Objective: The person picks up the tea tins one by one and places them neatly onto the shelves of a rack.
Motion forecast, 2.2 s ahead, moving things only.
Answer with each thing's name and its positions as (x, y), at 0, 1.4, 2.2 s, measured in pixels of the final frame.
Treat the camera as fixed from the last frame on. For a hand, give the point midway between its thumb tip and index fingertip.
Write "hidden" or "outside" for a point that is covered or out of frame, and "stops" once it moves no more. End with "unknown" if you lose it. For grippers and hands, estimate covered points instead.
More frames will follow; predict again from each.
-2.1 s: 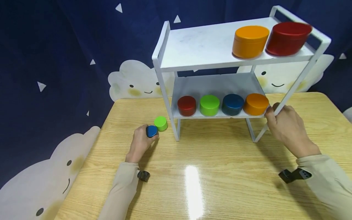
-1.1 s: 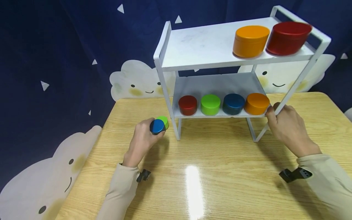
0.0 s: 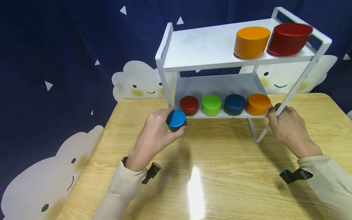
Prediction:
blue round tea tin: (176, 120) (206, 75) (217, 47)
left hand: (182, 121) (214, 76) (223, 54)

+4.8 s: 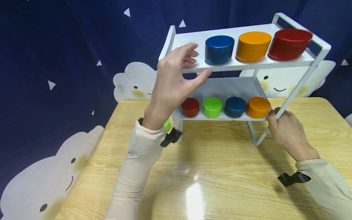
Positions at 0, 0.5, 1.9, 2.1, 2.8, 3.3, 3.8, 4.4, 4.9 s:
green round tea tin: (166, 125) (166, 125) (166, 125) (166, 125) (163, 124) (164, 124) (164, 123) (162, 122) (161, 117)
left hand: (206, 60) (198, 70) (166, 116) (167, 119) (167, 122) (167, 123) (167, 124) (166, 122) (165, 116)

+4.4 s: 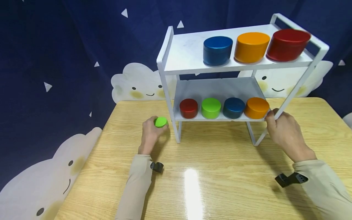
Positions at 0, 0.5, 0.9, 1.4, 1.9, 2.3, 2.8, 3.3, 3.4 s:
green round tea tin: (161, 123) (159, 118) (159, 117) (160, 117) (162, 116) (172, 109) (176, 86) (185, 58) hidden
left hand: (165, 123) (163, 117) (164, 117) (165, 119) (169, 115) (176, 107) (182, 84) (191, 57) unknown

